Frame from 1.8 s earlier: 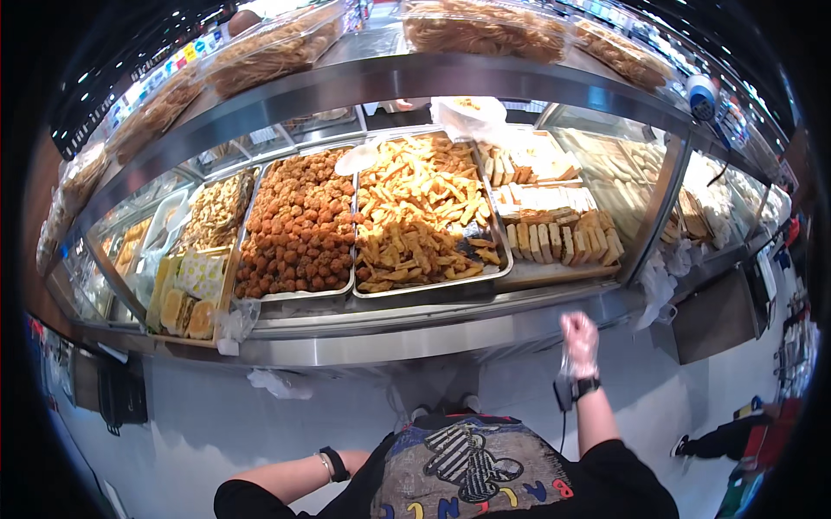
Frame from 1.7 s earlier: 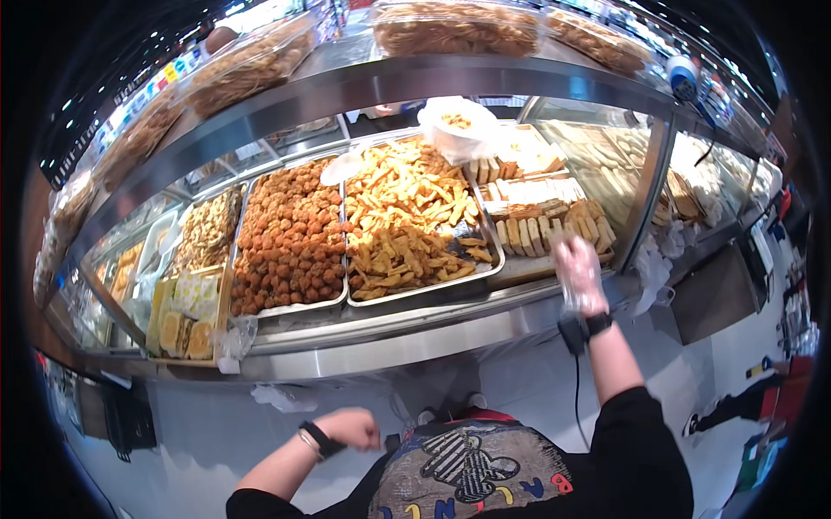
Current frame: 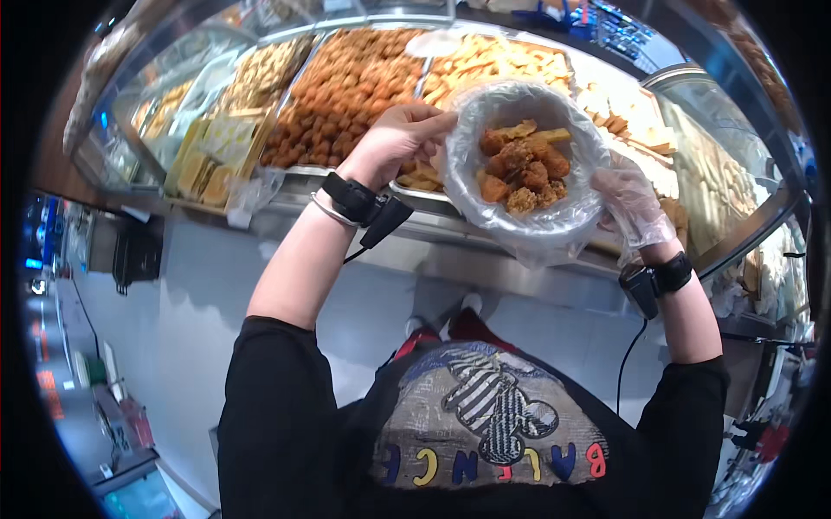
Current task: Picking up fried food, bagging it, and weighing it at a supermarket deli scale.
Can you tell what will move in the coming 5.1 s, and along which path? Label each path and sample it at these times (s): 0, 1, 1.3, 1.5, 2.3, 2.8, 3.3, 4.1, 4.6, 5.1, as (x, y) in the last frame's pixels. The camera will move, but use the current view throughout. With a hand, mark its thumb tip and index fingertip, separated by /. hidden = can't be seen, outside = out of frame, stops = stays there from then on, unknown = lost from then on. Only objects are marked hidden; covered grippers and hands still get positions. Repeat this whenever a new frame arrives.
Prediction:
round translucent plastic bowl: (525, 166) (353, 220) (350, 219) (350, 219) (350, 219) (350, 219) (355, 211) (362, 200) (374, 191) (374, 191)
clear plastic bag of fried food: (523, 169) (340, 224) (323, 222) (320, 216) (332, 216) (323, 217) (308, 215) (302, 192) (686, 479) outside
left hand: (448, 117)/(448, 128) (315, 190)/(309, 194) (301, 182)/(299, 185) (301, 168)/(301, 168) (333, 238)/(326, 254) (299, 194)/(308, 210) (326, 189)/(334, 194) (345, 228)/(345, 222) (321, 227)/(304, 223) (621, 333)/(621, 307)
right hand: (591, 180)/(585, 172) (398, 199)/(424, 183) (355, 155)/(354, 133) (324, 157)/(317, 144) (405, 143)/(413, 153) (401, 167)/(410, 172) (333, 229)/(334, 176) (478, 122)/(465, 113) (679, 390)/(679, 382) (690, 493)/(692, 491)

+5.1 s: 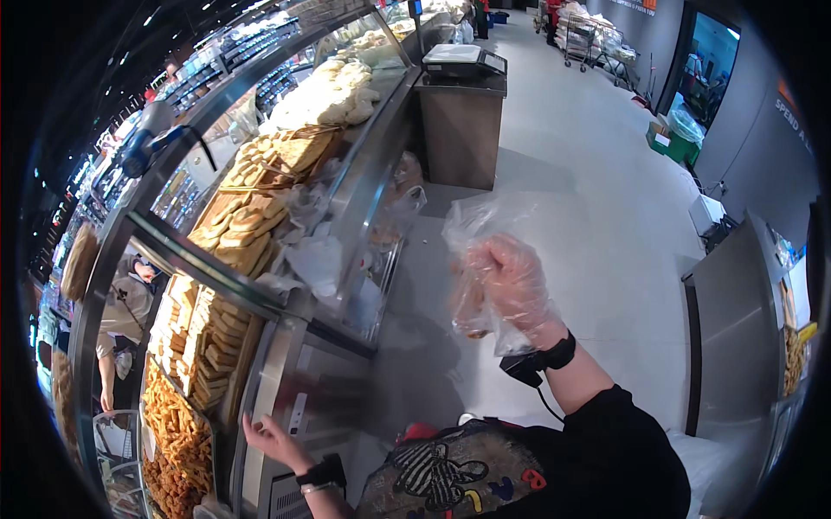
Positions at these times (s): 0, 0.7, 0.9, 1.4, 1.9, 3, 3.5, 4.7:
clear plastic bag of fried food: (478, 279) (532, 123) (540, 117) (549, 72) (545, 52) (535, 51) (527, 76) (530, 75)
left hand: (262, 417)/(246, 414) (504, 144)/(487, 122) (536, 108)/(532, 95) (551, 75)/(543, 65) (537, 50)/(535, 48) (541, 54)/(534, 56) (524, 74)/(520, 77) (526, 73)/(522, 75)
right hand: (477, 260)/(473, 259) (555, 124)/(552, 122) (560, 116)/(554, 112) (564, 72)/(559, 68) (555, 49)/(553, 44) (540, 45)/(537, 41) (520, 53)/(520, 51) (518, 64)/(519, 61)

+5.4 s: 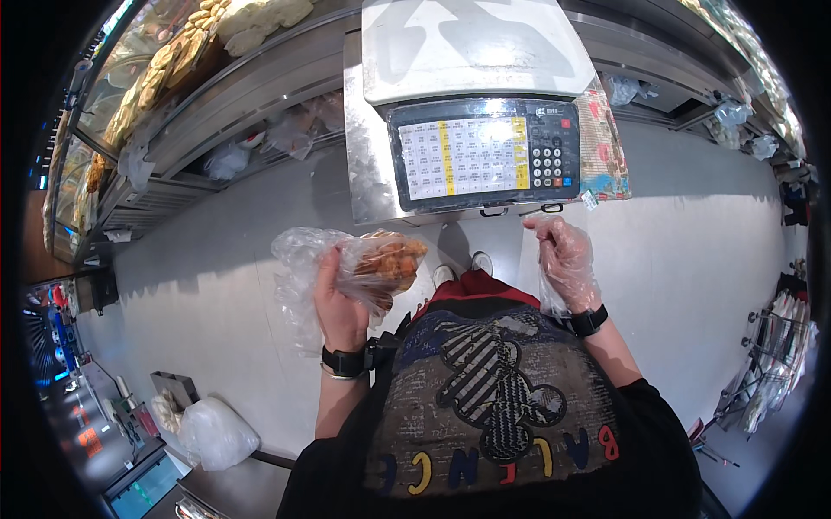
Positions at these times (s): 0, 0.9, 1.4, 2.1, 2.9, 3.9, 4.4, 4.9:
clear plastic bag of fried food: (361, 266) (352, 270) (350, 269) (348, 267) (344, 270) stops
left hand: (328, 253)/(344, 239) (322, 251)/(337, 238) (320, 251)/(334, 237) stops
right hand: (548, 238)/(545, 236) (548, 236)/(543, 233) (543, 238)/(537, 236) stops

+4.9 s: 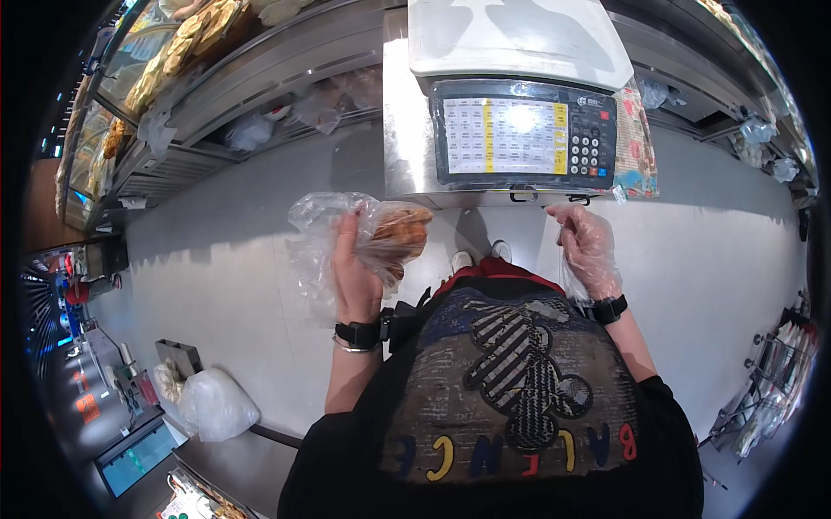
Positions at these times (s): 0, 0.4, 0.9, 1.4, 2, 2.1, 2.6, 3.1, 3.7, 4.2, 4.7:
clear plastic bag of fried food: (373, 239) (372, 240) (359, 243) (349, 226) (350, 219) (351, 216) (348, 209) (341, 211) (355, 215) (334, 225) (364, 215)
left hand: (347, 216)/(364, 202) (346, 217)/(363, 204) (338, 222)/(362, 211) (328, 208)/(348, 198) (323, 200)/(337, 187) (324, 198)/(339, 185) (322, 186)/(338, 175) (311, 190)/(324, 175) (330, 190)/(329, 185) (313, 202)/(309, 189) (334, 180)/(324, 167)
right hand: (573, 226)/(565, 220) (573, 230)/(562, 221) (565, 231)/(550, 225) (548, 227)/(536, 215) (544, 226)/(533, 212) (546, 222)/(534, 208) (552, 222)/(541, 213) (558, 227)/(547, 216) (563, 240)/(552, 231) (562, 240)/(552, 227) (567, 246)/(557, 231)

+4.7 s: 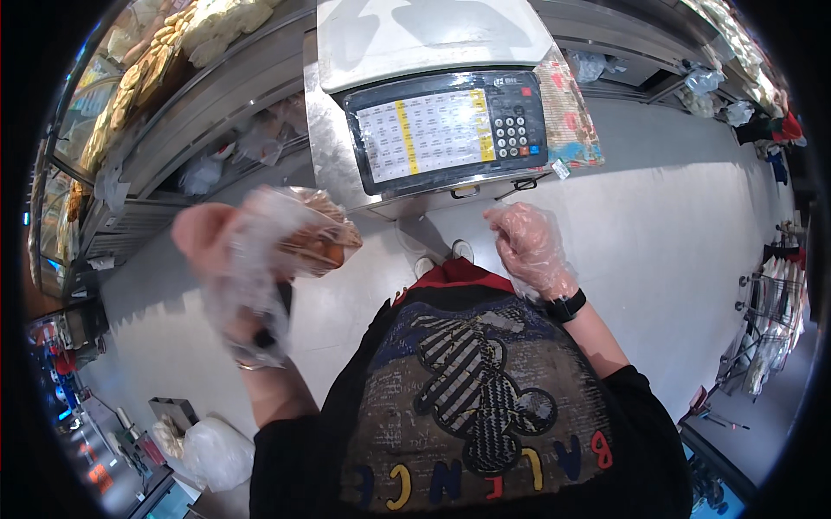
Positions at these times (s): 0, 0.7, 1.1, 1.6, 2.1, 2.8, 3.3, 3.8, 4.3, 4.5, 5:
clear plastic bag of fried food: (286, 243) (227, 244) (211, 262) (218, 263) (219, 252) (214, 241) (213, 238) (216, 242) stops
left hand: (251, 214)/(241, 203) (161, 241)/(160, 215) (169, 240)/(149, 251) (176, 240)/(157, 245) (173, 232)/(167, 218) (174, 214)/(167, 216) (173, 211)/(167, 210) (172, 218)/(163, 215) (180, 223)/(171, 223) (179, 232)/(173, 230) (183, 229)/(173, 233)
right hand: (509, 232)/(493, 219) (539, 237)/(526, 222) (530, 238)/(519, 228) (523, 235)/(509, 222) (526, 228)/(509, 216) (522, 221)/(501, 209) (518, 221)/(497, 210) (518, 222)/(498, 211) (438, 203)/(413, 192) (431, 207)/(407, 194) (428, 198)/(405, 185)

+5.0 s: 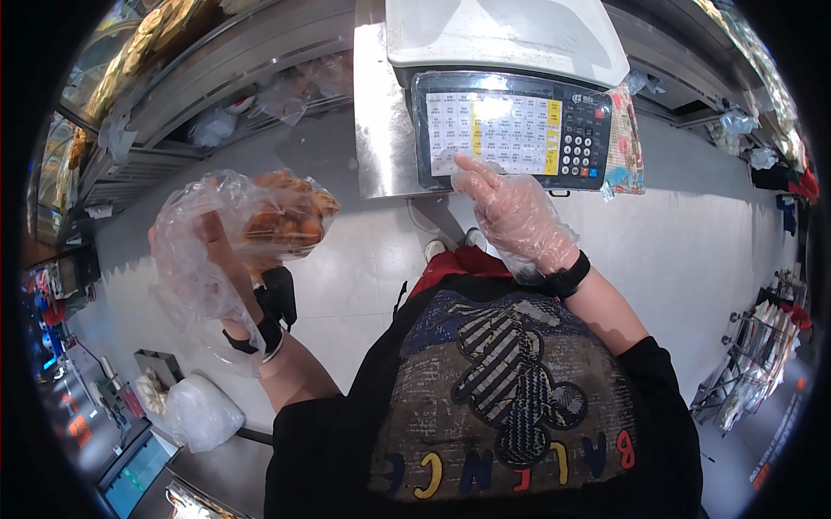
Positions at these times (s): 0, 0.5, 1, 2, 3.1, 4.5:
clear plastic bag of fried food: (248, 227) (249, 225) (251, 225) (250, 226) (281, 210) outside
left hand: (209, 203)/(195, 204) (208, 200)/(190, 201) (212, 201)/(195, 201) (210, 205)/(196, 199) (269, 174)/(258, 189) outside
right hand: (488, 202)/(470, 185) (481, 198)/(463, 178) (483, 197)/(464, 175) (476, 180)/(458, 165) (542, 203)/(537, 187) (604, 211)/(607, 185)

